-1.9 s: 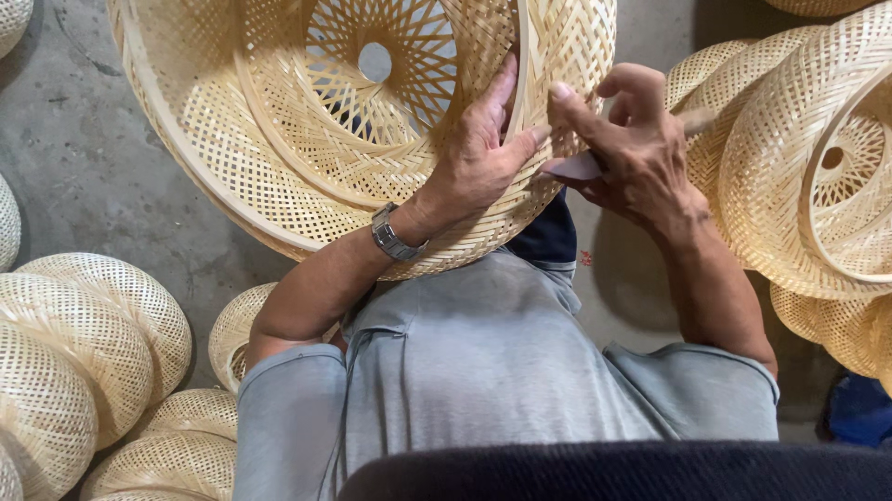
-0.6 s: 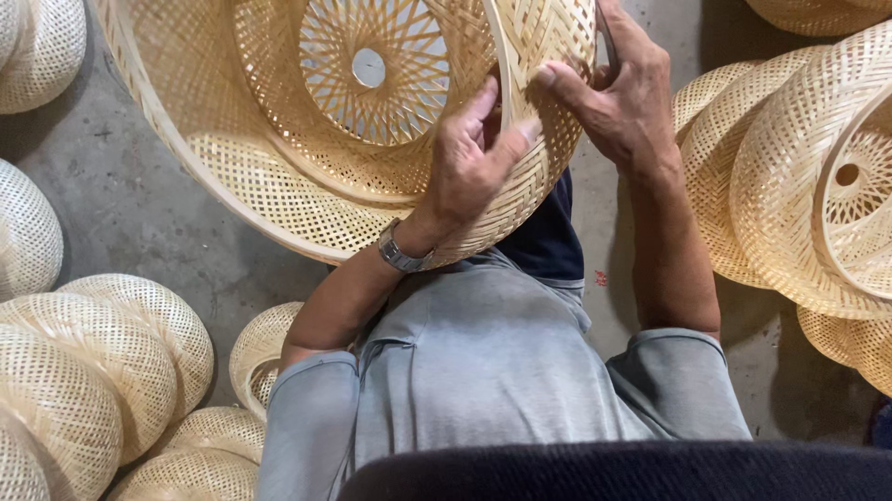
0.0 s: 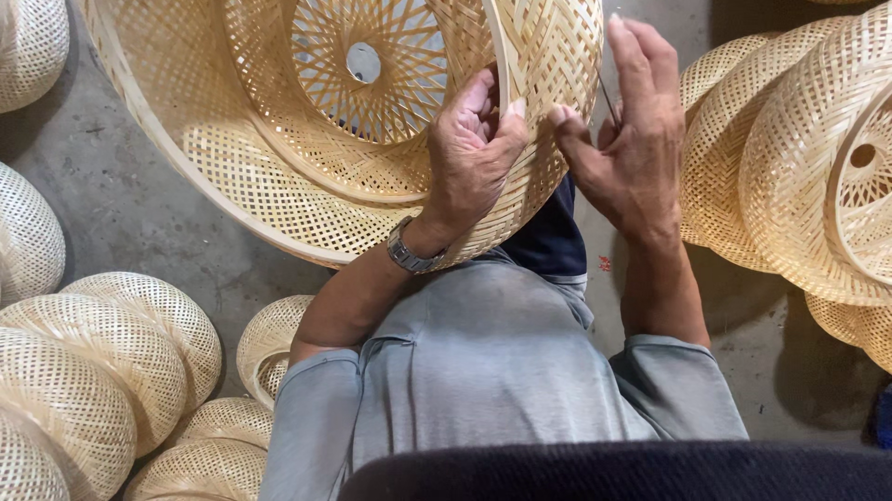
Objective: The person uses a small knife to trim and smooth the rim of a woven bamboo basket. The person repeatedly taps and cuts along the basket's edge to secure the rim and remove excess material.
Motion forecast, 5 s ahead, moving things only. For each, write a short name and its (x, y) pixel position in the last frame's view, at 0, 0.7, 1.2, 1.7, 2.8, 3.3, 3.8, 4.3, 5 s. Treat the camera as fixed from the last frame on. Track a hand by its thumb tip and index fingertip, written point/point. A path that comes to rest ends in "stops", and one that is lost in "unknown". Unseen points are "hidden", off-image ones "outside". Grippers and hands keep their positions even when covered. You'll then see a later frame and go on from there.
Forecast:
small knife with wooden handle: (613, 114) (599, 104) (619, 129) (639, 122) (655, 133) (610, 242) (630, 171) (623, 203) (621, 204)
left hand: (522, 110)/(524, 61) (532, 108)/(537, 76) (532, 114)/(535, 79) (532, 112)/(534, 74) (526, 110)/(534, 78) (534, 119)/(539, 87) (534, 118)/(540, 86) (538, 119)/(546, 95) (538, 120)/(543, 87)
right hand: (567, 109)/(621, 33) (554, 105)/(602, 22) (570, 113)/(565, 80) (559, 121)/(552, 75) (573, 138)/(570, 77) (625, 171)/(589, 191) (599, 141)/(606, 143) (571, 133)/(581, 155) (564, 137)/(574, 156)

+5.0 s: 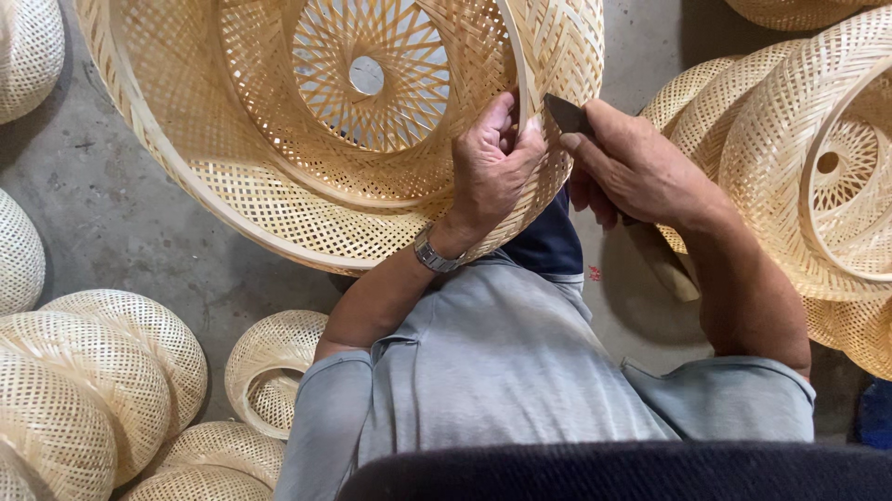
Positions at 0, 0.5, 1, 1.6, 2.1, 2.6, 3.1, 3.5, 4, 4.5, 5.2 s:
small knife with wooden handle: (623, 198) (621, 210) (614, 156) (590, 149) (571, 139) (577, 134) (604, 134) (622, 130) (585, 152) (624, 137) (661, 162)
left hand: (538, 120)/(542, 87) (550, 128)/(553, 101) (536, 113)/(540, 86) (532, 115)/(522, 63) (512, 94)/(519, 57) (526, 98)/(520, 51) (529, 99)/(533, 71) (529, 101)/(536, 76) (533, 105)/(532, 73) (536, 108)/(535, 81) (534, 108)/(532, 70)
right hand: (566, 134)/(576, 153) (586, 152)/(572, 169) (567, 163)/(574, 93) (547, 149)/(552, 70) (528, 154)/(543, 62) (527, 147)/(547, 50) (573, 124)/(562, 57) (609, 118)/(600, 63) (558, 141)/(562, 68) (583, 130)/(611, 57) (562, 129)/(593, 57)

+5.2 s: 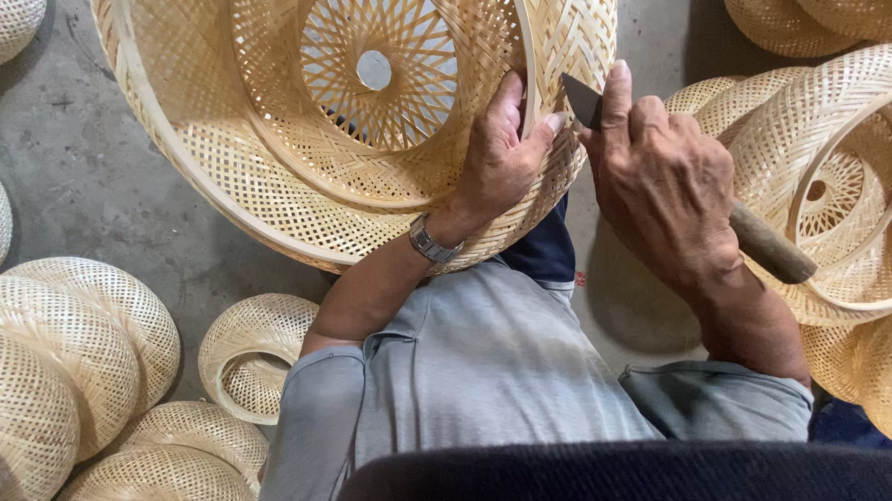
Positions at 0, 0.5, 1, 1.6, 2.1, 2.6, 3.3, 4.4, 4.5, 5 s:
large woven bamboo basket: (354, 92) (357, 90) (357, 84) (355, 83) (353, 87) (352, 87) (333, 68) (324, 68) (322, 66) (322, 61)
small knife with wooden handle: (683, 178) (683, 159) (664, 160) (706, 162) (711, 176) (721, 164) (644, 172) (647, 159) (649, 161) (619, 104)
left hand: (557, 113)/(559, 75) (563, 113)/(557, 74) (560, 105)/(567, 80) (558, 105)/(565, 86) (558, 106)/(569, 87) (562, 110)/(566, 90) (576, 65)/(574, 55) (567, 70)/(564, 58) (566, 69)/(561, 54) (561, 73)/(555, 51)
right hand: (585, 137)/(624, 67) (587, 134)/(623, 63) (583, 138)/(620, 68) (608, 146)/(654, 71) (601, 135)/(640, 69) (620, 139)/(658, 69) (615, 101)/(617, 113) (601, 92)/(613, 100) (614, 99)/(621, 98) (596, 107)/(615, 108)

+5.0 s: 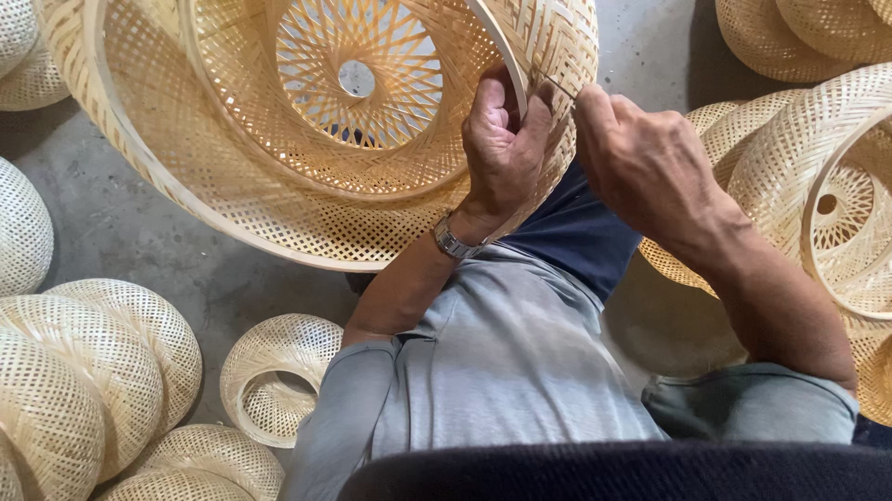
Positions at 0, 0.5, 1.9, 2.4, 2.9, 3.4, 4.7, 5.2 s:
large woven bamboo basket: (321, 92) (316, 90) (325, 97) (302, 89) (226, 138) (223, 144) (232, 141) (245, 143)
small knife with wooden handle: (599, 118) (580, 119) (620, 138) (604, 90) (499, 102) (488, 101) (471, 101) (476, 114)
left hand: (542, 92)/(535, 72) (542, 92)/(536, 74) (476, 97)/(492, 121) (409, 20)/outside (387, 64)/(383, 34) (381, 77)/(362, 42) (380, 83)/(378, 53) (368, 96)/(354, 60)
right hand: (578, 122)/(596, 122) (565, 132)/(580, 127) (539, 142)/(593, 5) (526, 64)/outside (481, 93)/outside (456, 99)/outside (447, 99)/outside (456, 109)/(450, 4)

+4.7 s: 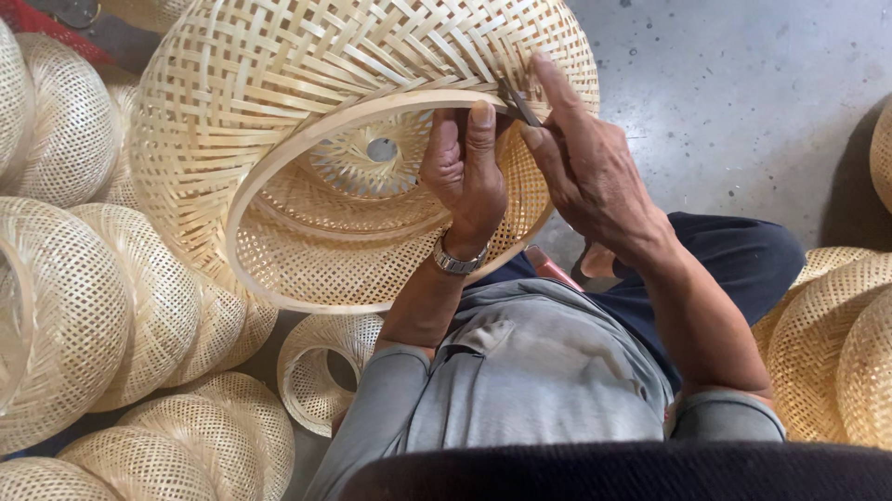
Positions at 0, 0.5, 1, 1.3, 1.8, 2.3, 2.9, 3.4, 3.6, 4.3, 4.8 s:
large woven bamboo basket: (362, 132) (372, 134) (374, 127) (376, 125) (381, 123) (370, 113) stops
small knife with wooden handle: (551, 139) (552, 149) (563, 153) (564, 151) (562, 155) (595, 185) (581, 178) (571, 189) (564, 194) stops
left hand: (480, 112)/(485, 90) (469, 118)/(466, 91) (475, 104)/(472, 82) (478, 102)/(480, 86) (471, 98)/(473, 78) (419, 87)/(432, 72) (424, 97)/(437, 89) (424, 103)/(435, 88) stops
right hand: (531, 134)/(544, 56) (536, 143)/(550, 62) (528, 143)/(568, 62) (529, 146)/(576, 68) (535, 148)/(561, 80) (582, 164)/(580, 115) (532, 158)/(530, 108) (526, 175)/(521, 111) (516, 182)/(521, 109) (515, 195)/(526, 107) (511, 191)/(523, 110)

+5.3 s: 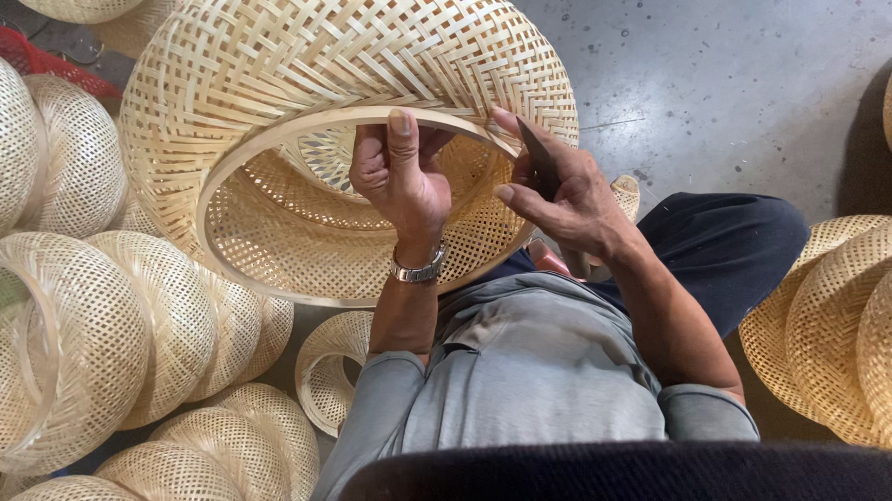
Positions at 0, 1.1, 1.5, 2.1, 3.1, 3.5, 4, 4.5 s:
small knife with wooden handle: (555, 195) (559, 191) (566, 209) (563, 203) (558, 201) (580, 195) (570, 200) (582, 199)
right hand: (504, 196)/(505, 110) (505, 188)/(509, 99) (520, 206)/(514, 123) (518, 201)/(514, 122) (508, 198)/(515, 116) (532, 184)/(549, 106) (527, 190)/(525, 116) (533, 193)/(544, 121)

